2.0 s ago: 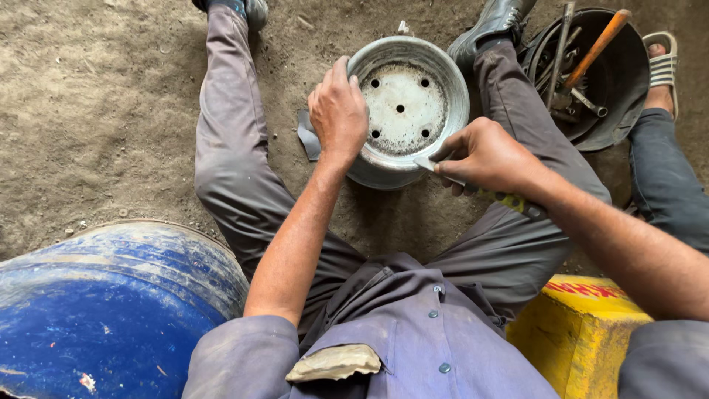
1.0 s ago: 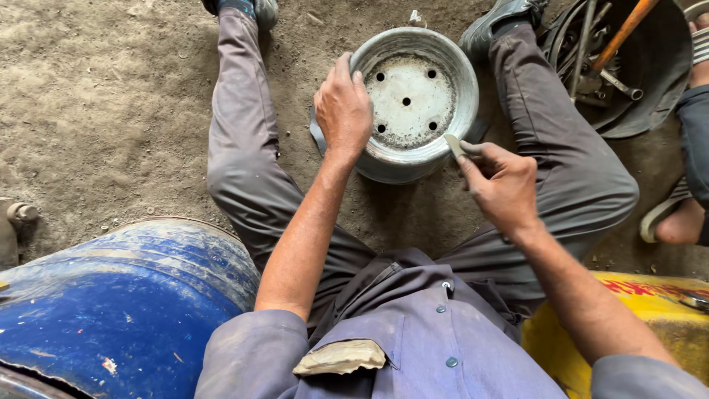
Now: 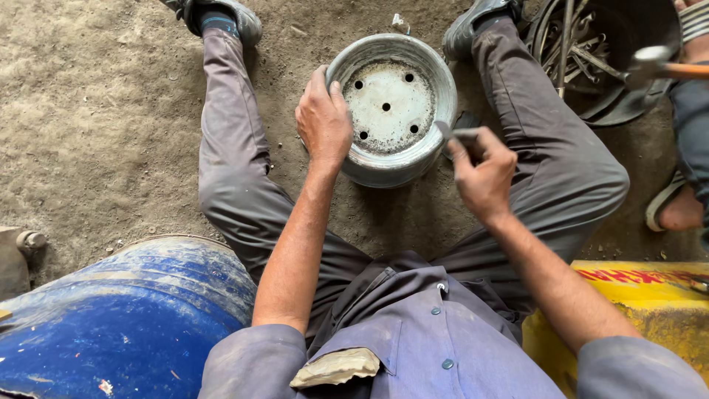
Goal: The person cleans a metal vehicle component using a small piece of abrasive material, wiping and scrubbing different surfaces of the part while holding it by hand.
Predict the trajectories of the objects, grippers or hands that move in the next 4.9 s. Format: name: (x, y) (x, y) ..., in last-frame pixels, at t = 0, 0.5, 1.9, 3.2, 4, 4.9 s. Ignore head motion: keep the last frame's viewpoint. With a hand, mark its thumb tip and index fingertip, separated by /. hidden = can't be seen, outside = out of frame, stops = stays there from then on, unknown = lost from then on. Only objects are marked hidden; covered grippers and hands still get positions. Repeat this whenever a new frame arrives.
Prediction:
metal scraper with yellow-black handle: (463, 150) (463, 153) (453, 165) (440, 167) (455, 159) (484, 122)
right hand: (454, 139)/(456, 136) (454, 139)/(452, 143) (446, 151)/(445, 158) (434, 155)/(434, 165) (445, 143)/(439, 149) (466, 100)/(475, 120)

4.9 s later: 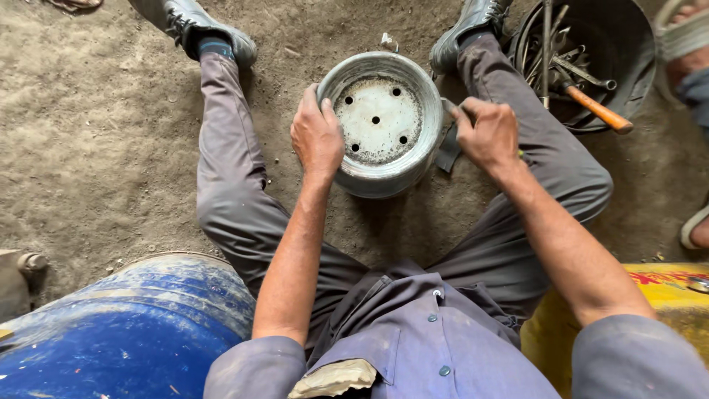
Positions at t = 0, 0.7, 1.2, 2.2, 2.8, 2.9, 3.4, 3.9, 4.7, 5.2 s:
grey metal wheel rim: (376, 124) (375, 125) (375, 123) (380, 110) (350, 139) (359, 139) (384, 115) (373, 123) stops
metal scraper with yellow-black handle: (474, 126) (458, 161) (451, 168) (342, 171) (318, 187) (331, 190) (374, 192) (420, 193) (413, 182) (371, 82)
left hand: (325, 98)/(315, 83) (323, 100)/(316, 86) (322, 97)/(316, 87) (341, 120)/(338, 113) (351, 132)/(348, 124) (352, 132)/(350, 123) (340, 116)/(339, 105) (313, 104)/(311, 89) (291, 118)/(318, 96) (305, 115)/(314, 94)
right hand: (456, 106)/(466, 125) (428, 144)/(446, 156) (428, 149)/(437, 160) (262, 169)/(263, 156) (272, 161)/(277, 136) (276, 163)/(279, 138) (339, 146)/(344, 120) (401, 173)/(403, 171) (379, 175)/(384, 170) (361, 73)/(367, 75)

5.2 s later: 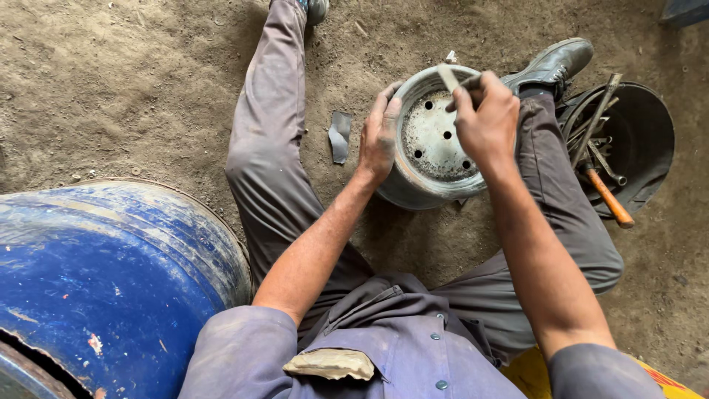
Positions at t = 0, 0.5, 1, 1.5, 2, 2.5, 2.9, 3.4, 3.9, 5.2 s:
grey metal wheel rim: (445, 137) (447, 134) (447, 134) (449, 137) (447, 148) (455, 137) (465, 138) (457, 135) (457, 129) (462, 138)
metal scraper with yellow-black handle: (465, 100) (438, 94) (465, 82) (467, 86) (535, 177) (528, 130) (540, 132) (489, 203) (526, 168) (529, 228)
left hand: (393, 101)/(399, 83) (383, 101)/(365, 77) (385, 102)/(368, 75) (387, 102)/(388, 82) (401, 70)/(430, 79) (394, 117)/(397, 96) (397, 138)/(398, 116) (433, 88)/(431, 70) (413, 107)/(396, 82) (429, 107)/(426, 77)
right hand: (461, 87)/(464, 92) (444, 84)/(444, 91) (457, 66)/(460, 77) (455, 69)/(462, 87) (534, 162)/(517, 166) (533, 112)/(518, 122) (535, 90)/(527, 106) (474, 185)/(476, 187) (523, 143)/(518, 156) (503, 193)/(506, 199)

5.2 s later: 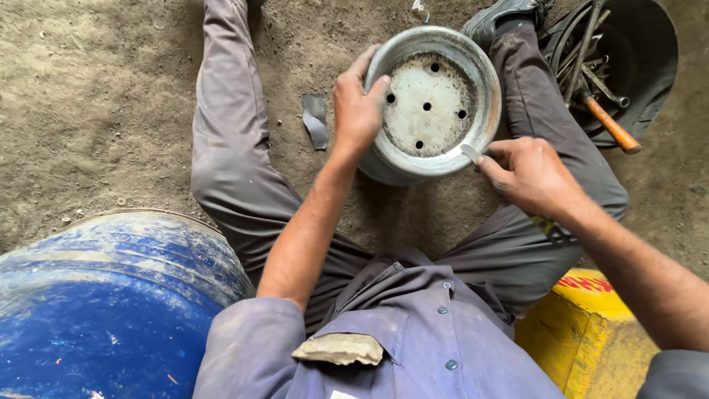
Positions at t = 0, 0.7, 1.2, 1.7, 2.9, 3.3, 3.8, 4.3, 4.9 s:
metal scraper with yellow-black handle: (513, 192) (527, 196) (519, 182) (533, 173) (545, 153) (541, 118) (572, 111) (560, 144) (566, 135)
left hand: (384, 82)/(375, 48) (380, 88)/(366, 58) stops
right hand: (480, 160)/(485, 164) (473, 166)/(483, 183) (465, 170)/(480, 182) (471, 160)/(482, 166) (496, 140)/(505, 136) (520, 113)/(529, 117) (511, 113)/(530, 121) (498, 138)/(504, 134) (496, 132)/(498, 129)

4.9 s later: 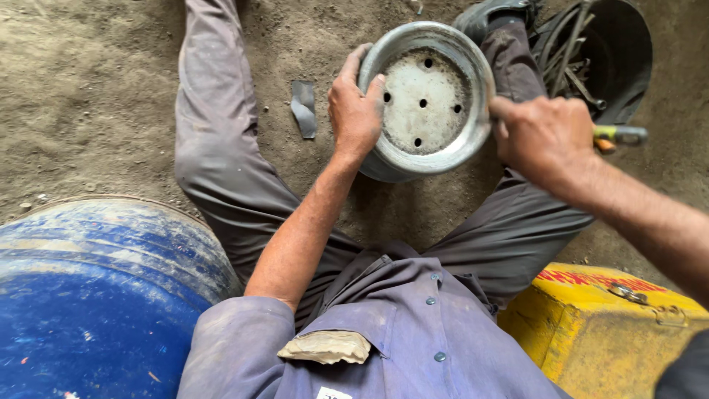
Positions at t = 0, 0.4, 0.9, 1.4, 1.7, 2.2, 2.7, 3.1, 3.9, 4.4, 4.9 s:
grey metal wheel rim: (424, 103) (427, 99) (426, 98) (425, 98) (429, 98) (413, 110) (426, 107) (424, 126) (435, 140) (456, 141) (410, 102)
metal scraper with yellow-black handle: (565, 130) (519, 175) (488, 185) (484, 202) (446, 195) (502, 141) (502, 125) (502, 112) (392, 210) (369, 212) (466, 133)
left hand: (379, 77)/(366, 44) (378, 76)/(364, 42) (378, 74)/(365, 42) (379, 71)/(366, 41) (370, 56)/(371, 44) (339, 76)/(352, 71) (340, 79)/(355, 61) (328, 106)/(299, 91) (478, 90)/(379, 38) (497, 125)/(411, 41) (383, 93)/(358, 74)
right hand: (495, 125)/(497, 121) (473, 161)/(470, 144) (459, 170)/(454, 162) (450, 170)/(447, 166) (421, 165)/(415, 158) (510, 109)/(504, 110) (497, 95)/(480, 80) (499, 113)/(482, 88) (394, 169)/(375, 168) (363, 178)/(349, 180) (476, 115)/(469, 112)

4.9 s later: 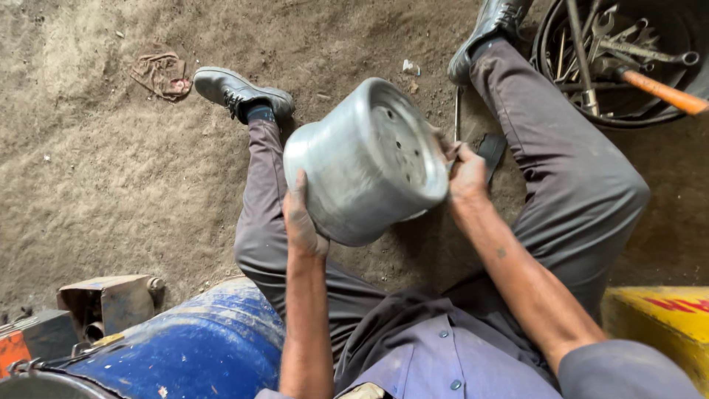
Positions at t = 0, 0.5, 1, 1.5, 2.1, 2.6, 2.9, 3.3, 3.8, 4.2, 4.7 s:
grey metal wheel rim: (367, 162) (390, 152) (378, 162) (379, 158) (366, 156) stops
metal scraper with yellow-black handle: (456, 161) (473, 151) (449, 145) (447, 139) (450, 173) (454, 163) (454, 141) (442, 171) (462, 144) (453, 114) (458, 115)
left hand: (301, 172)/(313, 161) (321, 167)/(344, 154) (326, 188)/(335, 171) (329, 195)/(332, 172) (310, 152)/(311, 137) (311, 151)/(313, 137) (311, 153)/(312, 139) (311, 152)/(313, 138) (312, 153)/(314, 139) (311, 153)/(314, 138) (305, 157)/(312, 140)
right hand: (460, 142)/(449, 143) (489, 115)/(477, 121) (452, 128)/(444, 136) (453, 119)/(444, 125) (420, 163)/(434, 164) (411, 169)/(429, 166) (409, 165)/(426, 162) (400, 175)/(411, 163) (417, 158)/(429, 149) (415, 156)/(439, 145) (412, 162)/(431, 145)

